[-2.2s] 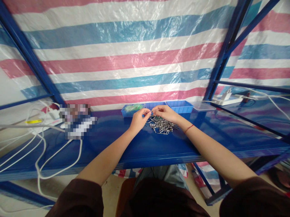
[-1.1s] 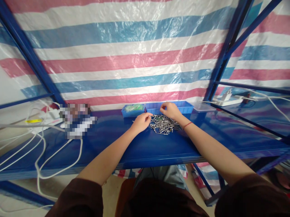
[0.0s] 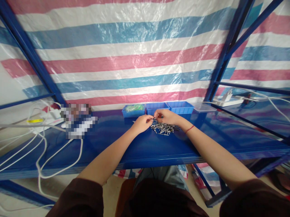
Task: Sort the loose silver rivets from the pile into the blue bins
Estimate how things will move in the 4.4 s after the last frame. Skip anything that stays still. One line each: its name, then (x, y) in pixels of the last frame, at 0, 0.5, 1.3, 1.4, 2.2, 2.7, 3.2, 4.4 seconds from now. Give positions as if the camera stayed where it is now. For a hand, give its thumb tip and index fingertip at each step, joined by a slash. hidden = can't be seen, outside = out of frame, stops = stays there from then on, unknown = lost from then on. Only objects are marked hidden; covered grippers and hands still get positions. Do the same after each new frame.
silver rivet: (155, 117) (152, 114) (150, 114) (149, 115) (158, 104) hidden hidden hidden
left hand: (153, 120)/(155, 119) (154, 116)/(154, 119) (152, 116)/(150, 118) (152, 116)/(150, 118) (152, 114)/(151, 113) (152, 119)/(154, 118) (152, 120)/(154, 119) (154, 117)/(154, 119)
right hand: (159, 119)/(155, 119) (152, 113)/(153, 112) (150, 114)/(152, 115) (150, 115)/(151, 116) (159, 105)/(159, 108) (161, 120)/(159, 121) (161, 121)/(158, 121) (150, 114)/(153, 115)

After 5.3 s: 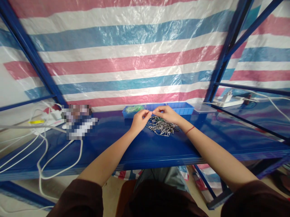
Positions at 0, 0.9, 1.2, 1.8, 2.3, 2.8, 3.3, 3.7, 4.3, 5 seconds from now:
silver rivet: hidden (153, 120) (152, 117) (150, 114) (150, 113) (152, 109) (163, 104) hidden hidden hidden
left hand: (151, 113)/(151, 115) (152, 121)/(154, 122) (153, 119)/(153, 120) (152, 117)/(151, 118) (153, 116)/(151, 118) (151, 115)/(150, 115) (154, 125)/(155, 126) (153, 124)/(152, 127) (153, 126)/(154, 127) (153, 121)/(154, 123)
right hand: (153, 112)/(154, 115) (155, 122)/(155, 124) (153, 118)/(152, 119) (151, 115)/(152, 114) (151, 114)/(149, 110) (156, 109)/(155, 110) (163, 105)/(162, 105) (159, 110)/(157, 111) (158, 111)/(156, 113) (158, 113)/(155, 114)

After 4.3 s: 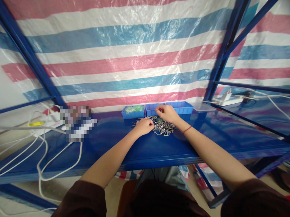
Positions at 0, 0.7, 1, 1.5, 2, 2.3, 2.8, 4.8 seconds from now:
left hand: (153, 126)/(154, 127) (153, 121)/(153, 123) (150, 116)/(151, 117) (151, 114)/(152, 113) (149, 113)/(151, 113) (153, 120)/(154, 121) (154, 125)/(155, 127) unknown
right hand: (157, 111)/(156, 112) (157, 112)/(155, 114) (153, 116)/(152, 117) (150, 115)/(150, 116) (153, 111)/(152, 111) (161, 106)/(160, 103) (157, 109)/(154, 105) (152, 108)/(155, 109)

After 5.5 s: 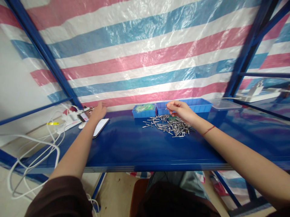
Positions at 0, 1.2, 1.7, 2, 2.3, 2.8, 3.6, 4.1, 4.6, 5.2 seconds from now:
right hand: (166, 107)/(168, 108) (164, 110)/(162, 108) (173, 103)/(173, 103) (173, 105)/(171, 106) (170, 109)/(167, 111) (166, 115)/(164, 115) (165, 111)/(164, 113) (173, 105)/(173, 104) (168, 112)/(166, 113) (163, 115)/(165, 120)

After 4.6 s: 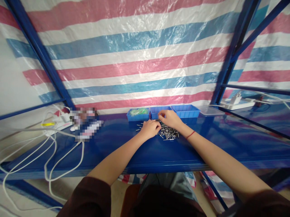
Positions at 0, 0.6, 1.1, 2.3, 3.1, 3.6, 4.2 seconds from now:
silver rivet: hidden hidden hidden hidden (158, 118) (157, 115) (162, 107)
left hand: (160, 127)/(160, 128) (156, 118)/(157, 117) (154, 117)/(155, 116) unknown
right hand: (160, 116)/(158, 117) (156, 119)/(157, 124) (157, 116)/(154, 115) (158, 116)/(157, 119) (160, 120)/(159, 124) (157, 115)/(157, 116) (164, 108)/(163, 109)

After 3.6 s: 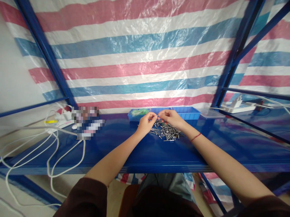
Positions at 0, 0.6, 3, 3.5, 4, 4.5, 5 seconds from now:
silver rivet: (158, 116) (163, 107) hidden hidden hidden hidden hidden
right hand: (158, 115)/(158, 117) (165, 109)/(164, 110) (162, 126)/(162, 128) (163, 126)/(163, 128) unknown

